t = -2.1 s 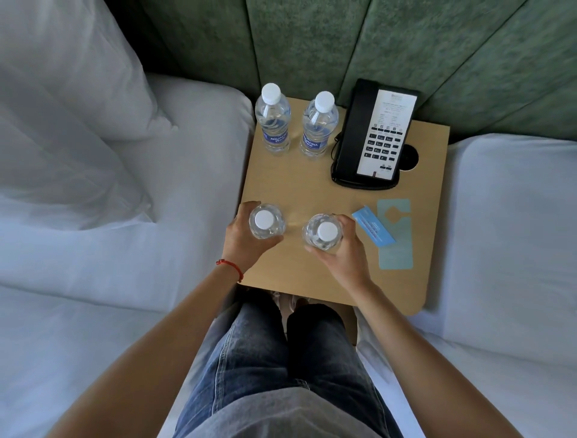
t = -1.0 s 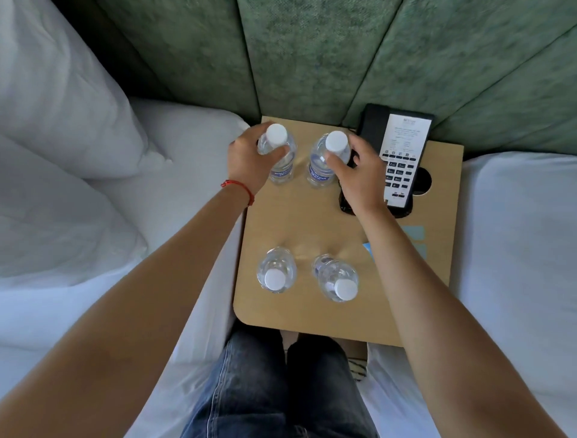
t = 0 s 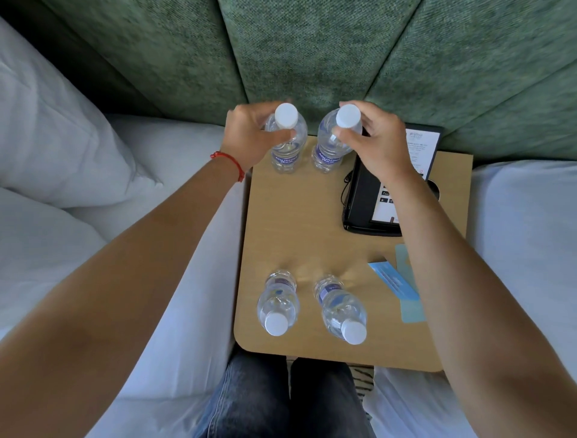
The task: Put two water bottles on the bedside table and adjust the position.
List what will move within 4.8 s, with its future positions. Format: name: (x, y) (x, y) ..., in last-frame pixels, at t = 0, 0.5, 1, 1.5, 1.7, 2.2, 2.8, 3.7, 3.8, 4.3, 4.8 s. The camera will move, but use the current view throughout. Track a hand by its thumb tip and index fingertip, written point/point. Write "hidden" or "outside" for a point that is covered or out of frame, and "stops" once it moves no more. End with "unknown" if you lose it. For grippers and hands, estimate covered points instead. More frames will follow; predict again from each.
clear water bottle with white cap: (279, 302) (279, 302) (279, 302) (279, 302) (279, 302) (279, 302) (278, 303) (276, 262) (274, 244) (278, 189) (279, 188)
clear water bottle with white cap: (341, 308) (341, 308) (341, 308) (341, 308) (341, 308) (341, 308) (339, 308) (332, 262) (329, 245) (330, 189) (333, 188)
left hand: (291, 136)/(284, 107) (297, 145)/(282, 110) (303, 141)/(292, 105) (303, 144)/(289, 110) (304, 146)/(285, 108) (297, 223)/(292, 199) (287, 335)/(280, 300) (278, 273)/(267, 249) (278, 252)/(267, 231) (283, 186)/(276, 166) (286, 194)/(274, 163)
right hand: (335, 132)/(342, 110) (327, 142)/(344, 112) (325, 145)/(340, 116) (327, 147)/(340, 117) (327, 149)/(347, 113) (340, 209)/(355, 173) (334, 348)/(345, 307) (332, 278)/(347, 253) (329, 259)/(342, 234) (327, 192)/(339, 171) (326, 203)/(339, 165)

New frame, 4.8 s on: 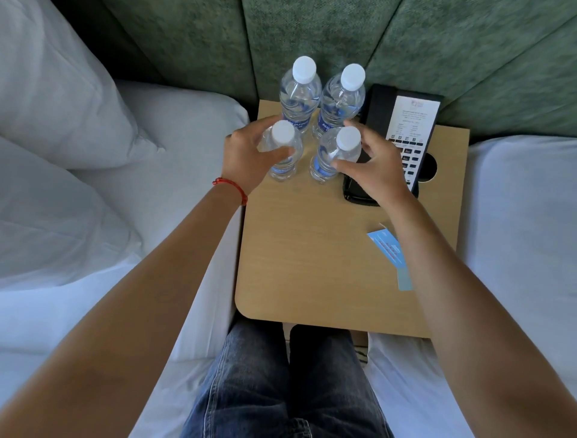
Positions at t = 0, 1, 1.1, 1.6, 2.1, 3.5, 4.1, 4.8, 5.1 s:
clear water bottle with white cap: (283, 151) (283, 153) (283, 153) (282, 153) (282, 154) (278, 156) (277, 155) (292, 136) (294, 134)
clear water bottle with white cap: (335, 154) (336, 154) (336, 154) (335, 154) (333, 154) (332, 155) (331, 154) (333, 141) (335, 138)
left hand: (293, 150)/(281, 120) (292, 153)/(276, 117) (290, 156)/(280, 122) (293, 157)/(268, 132) (288, 169)/(273, 132) (278, 172)/(273, 126) (289, 166)/(264, 133) (303, 150)/(285, 111) (303, 147)/(285, 111)
right hand: (331, 162)/(344, 125) (332, 168)/(346, 128) (331, 166)/(345, 130) (322, 162)/(352, 142) (326, 172)/(348, 136) (328, 179)/(349, 135) (325, 175)/(345, 137) (322, 160)/(348, 124) (323, 159)/(347, 118)

